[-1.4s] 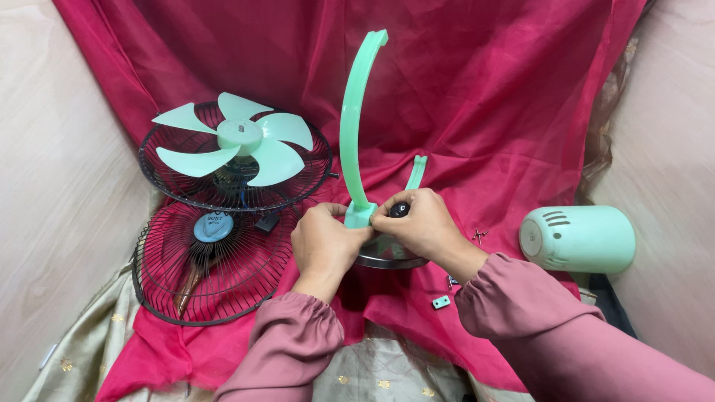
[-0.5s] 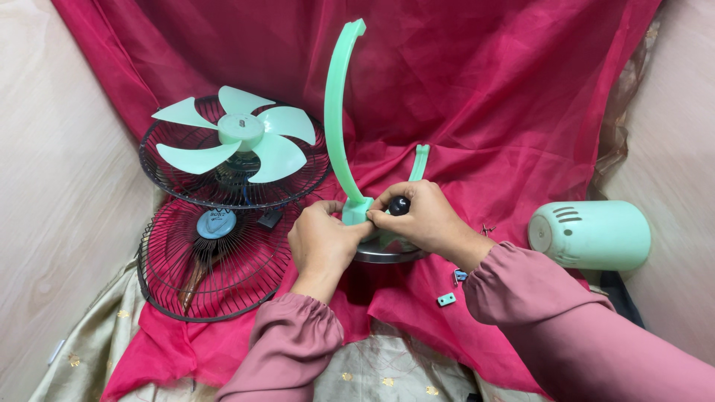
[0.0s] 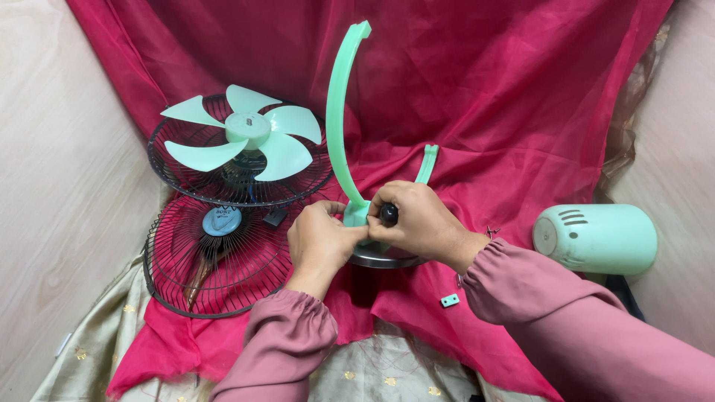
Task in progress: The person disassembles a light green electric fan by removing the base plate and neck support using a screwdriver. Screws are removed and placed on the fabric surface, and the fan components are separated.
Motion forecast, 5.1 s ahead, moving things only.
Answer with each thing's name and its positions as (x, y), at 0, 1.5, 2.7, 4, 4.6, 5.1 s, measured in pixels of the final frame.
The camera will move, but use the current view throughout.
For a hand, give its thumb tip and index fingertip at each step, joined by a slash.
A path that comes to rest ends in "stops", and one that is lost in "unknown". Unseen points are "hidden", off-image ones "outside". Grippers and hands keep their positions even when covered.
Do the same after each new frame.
black-handled screwdriver: (387, 213) (446, 203) stops
right hand: (371, 223)/(376, 212) (366, 219)/(374, 213) (370, 214)/(377, 213) (367, 213)/(375, 220) (365, 208)/(376, 221) (361, 214)/(375, 220)

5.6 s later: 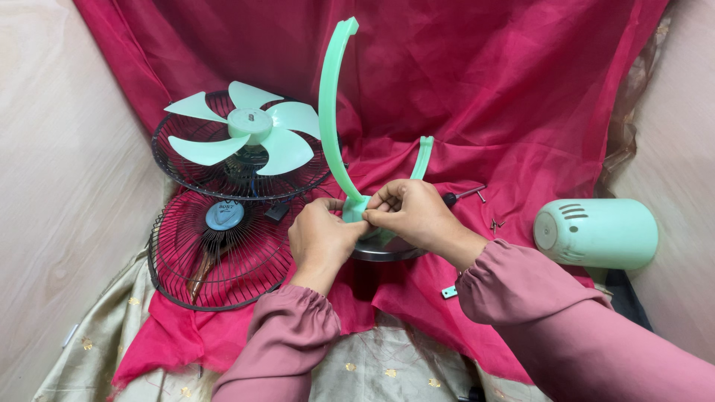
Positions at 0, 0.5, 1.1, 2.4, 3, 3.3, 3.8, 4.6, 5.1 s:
green U-shaped fan support with round metal base: (363, 212) (362, 212) (361, 209) (355, 202) (348, 198) (352, 199) (333, 199) (288, 208) (292, 206)
black-handled screwdriver: (450, 199) (450, 199) (450, 199) (450, 199) (450, 199) (444, 182) (421, 194) (436, 199) (436, 199)
left hand: (368, 226)/(341, 209) (368, 226)/(341, 210) (370, 218)/(340, 208) (351, 203)/(334, 192) (338, 200)/(324, 191) (342, 200)/(330, 190) (317, 200)/(307, 184) (292, 205)/(247, 202) (299, 204)/(253, 201)
right hand: (365, 213)/(371, 211) (366, 214)/(371, 212) (369, 208)/(375, 208) (456, 207)/(459, 198) (413, 218)/(411, 185) (413, 208)/(410, 189) (416, 204)/(406, 178) (357, 225)/(340, 216) (367, 221)/(355, 215)

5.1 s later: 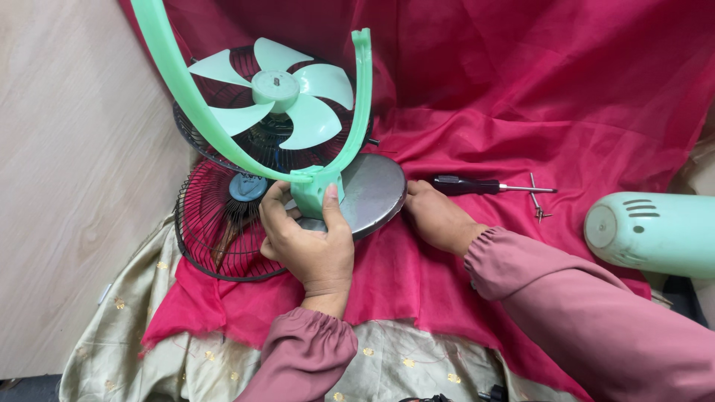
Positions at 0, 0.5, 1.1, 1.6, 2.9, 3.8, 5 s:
green U-shaped fan support with round metal base: (328, 190) (366, 206) (371, 199) (364, 197) (394, 186) stops
black-handled screwdriver: (489, 186) (489, 186) (489, 186) (492, 196) (548, 151) (489, 187) (488, 193)
left hand: (336, 189)/(288, 182) (369, 203)/(333, 189) (370, 202)/(340, 179) (363, 200)/(336, 181) (377, 187)/(363, 177) (378, 191)/(366, 178) (379, 189)/(369, 171)
right hand: (405, 207)/(393, 199) (491, 200)/(488, 192) (524, 205)/(525, 189) (477, 206)/(449, 175) (518, 138)/(643, 69) (460, 183)/(528, 119) (492, 177)/(529, 103)

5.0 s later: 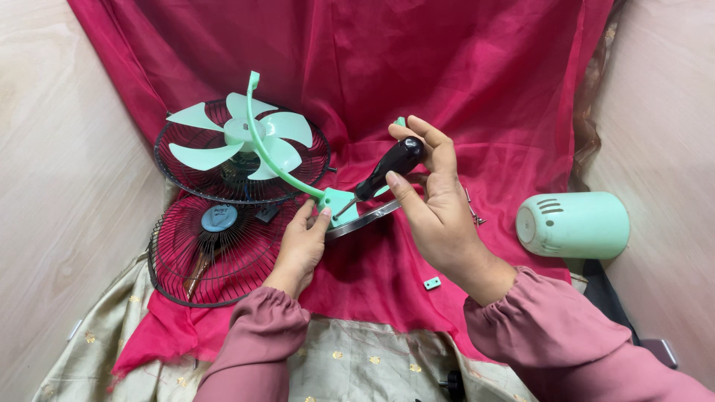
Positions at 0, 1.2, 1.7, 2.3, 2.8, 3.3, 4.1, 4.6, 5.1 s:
green U-shaped fan support with round metal base: (343, 207) (343, 205) (344, 206) (347, 206) (348, 210) (353, 210) (356, 211) (372, 221) (377, 188)
black-handled screwdriver: (378, 180) (378, 195) (375, 204) (382, 192) (378, 205) (385, 183) (392, 207) (448, 178) (466, 122)
left hand: (328, 210)/(320, 197) (326, 208)/(317, 198) (329, 208)/(316, 197) (331, 208)/(318, 197) (332, 211)/(320, 199) (337, 213)/(323, 197) (340, 212)/(326, 197) (374, 222)/(356, 223) (370, 178)/(388, 200)
right hand: (395, 177)/(410, 122) (384, 185)/(393, 145) (378, 179)/(395, 146) (388, 189)/(403, 140) (381, 190)/(398, 171) (404, 174)/(395, 134) (408, 195)/(395, 146) (481, 146)/(492, 117) (570, 96)/(555, 105)

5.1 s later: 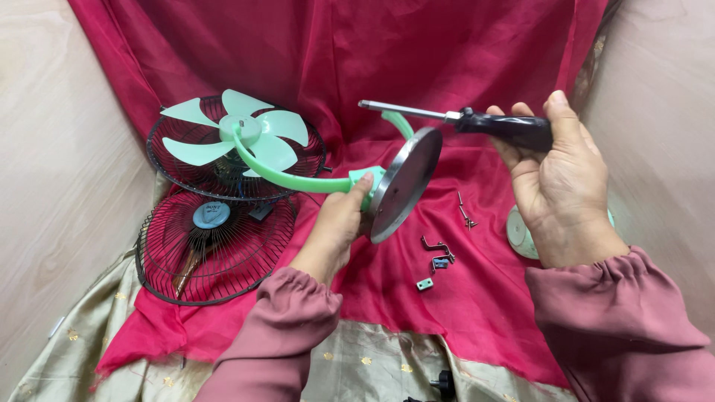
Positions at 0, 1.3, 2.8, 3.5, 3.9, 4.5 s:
green U-shaped fan support with round metal base: (374, 185) (352, 108) (318, 112) (375, 142) stops
black-handled screwdriver: (464, 121) (501, 131) (405, 172) (420, 185) (420, 209) (425, 206)
left hand: (368, 175)/(384, 197) (320, 154)/(346, 135) (261, 160)/(303, 126) (343, 152)/(341, 148) stops
right hand: (565, 96)/(550, 106) (595, 126)/(557, 137) (436, 186)/(418, 180) (450, 200)/(440, 216) (450, 224)/(428, 212) (450, 217)/(430, 209)

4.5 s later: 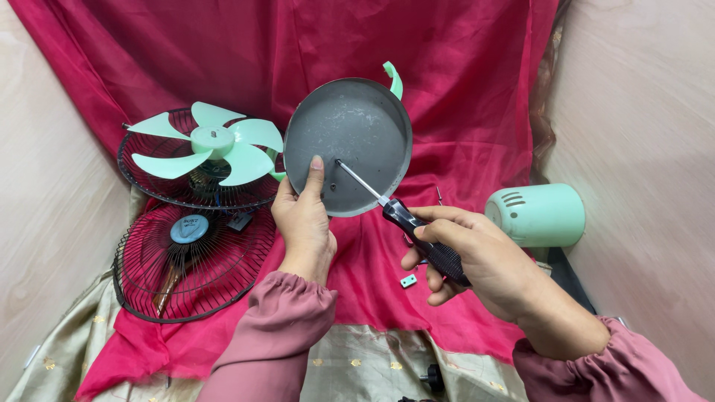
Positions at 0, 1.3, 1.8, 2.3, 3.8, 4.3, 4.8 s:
green U-shaped fan support with round metal base: (346, 148) (339, 150) (338, 156) (343, 163) stops
left hand: (314, 161)/(313, 158) (310, 163)/(306, 160) (307, 170)/(303, 164) (317, 170)/(312, 168) (322, 161)/(318, 161) stops
right hand: (422, 222)/(404, 216) (417, 236)/(405, 188) (414, 229)/(398, 197) (420, 220)/(400, 203) (422, 204)/(409, 193) (420, 203)/(396, 207) (446, 199)/(416, 210)

